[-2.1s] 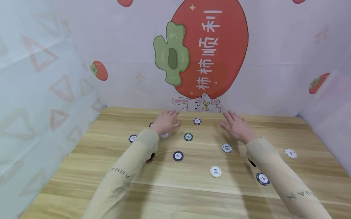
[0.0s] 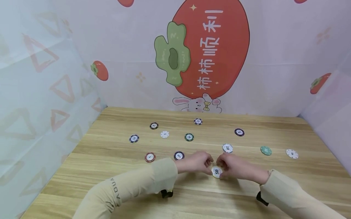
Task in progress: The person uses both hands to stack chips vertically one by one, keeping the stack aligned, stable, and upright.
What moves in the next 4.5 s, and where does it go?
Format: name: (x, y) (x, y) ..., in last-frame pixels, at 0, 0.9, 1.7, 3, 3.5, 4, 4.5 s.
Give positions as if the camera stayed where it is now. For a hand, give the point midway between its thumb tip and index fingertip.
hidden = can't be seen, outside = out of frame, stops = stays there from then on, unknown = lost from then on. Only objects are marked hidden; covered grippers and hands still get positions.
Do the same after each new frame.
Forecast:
white 50 poker chip: (217, 172) (213, 177) (205, 181) stops
left hand: (210, 169) (207, 176) (200, 183) stops
right hand: (216, 172) (213, 178) (206, 182) (220, 150) (222, 151) (223, 150) (224, 153)

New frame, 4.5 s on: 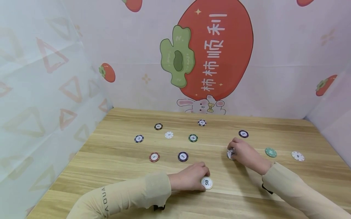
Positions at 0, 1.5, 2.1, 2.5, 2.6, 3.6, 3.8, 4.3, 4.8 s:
light gray 10 poker chip: (231, 154) (220, 175) (214, 180) (209, 181) stops
right hand: (228, 154) (218, 173) (213, 179) (210, 180) (210, 180) (208, 182) (212, 181) (224, 181) (239, 179)

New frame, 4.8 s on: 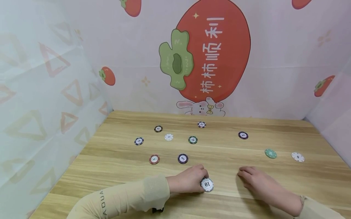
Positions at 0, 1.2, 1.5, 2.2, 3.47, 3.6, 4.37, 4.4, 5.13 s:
dark blue 10 poker chip: hidden (268, 182) (269, 181) (258, 179) (230, 180) (228, 181) (218, 184) (218, 184) (211, 185)
right hand: (239, 180) (264, 185) (264, 185) (253, 177) (230, 177) (228, 178) (219, 182) (219, 182) (213, 184)

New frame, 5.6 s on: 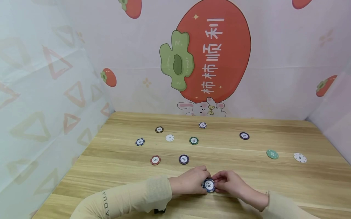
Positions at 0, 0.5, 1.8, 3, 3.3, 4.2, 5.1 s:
light green poker chip: (273, 154) (273, 154) (273, 154) (273, 154) (272, 153) (271, 154) (260, 160)
right hand: (211, 184) (210, 185) (241, 162) (266, 154) (268, 154) (269, 153) (258, 157)

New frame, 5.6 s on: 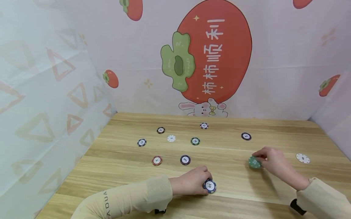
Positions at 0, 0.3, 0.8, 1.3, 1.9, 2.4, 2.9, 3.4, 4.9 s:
light green poker chip: (254, 162) (250, 165) (242, 167) (234, 170) (225, 177) (219, 182) (216, 185) (211, 185) (210, 186)
right hand: (254, 159) (250, 161) (242, 164) (234, 168) (225, 175) (219, 180) (216, 182) (212, 184) (234, 168)

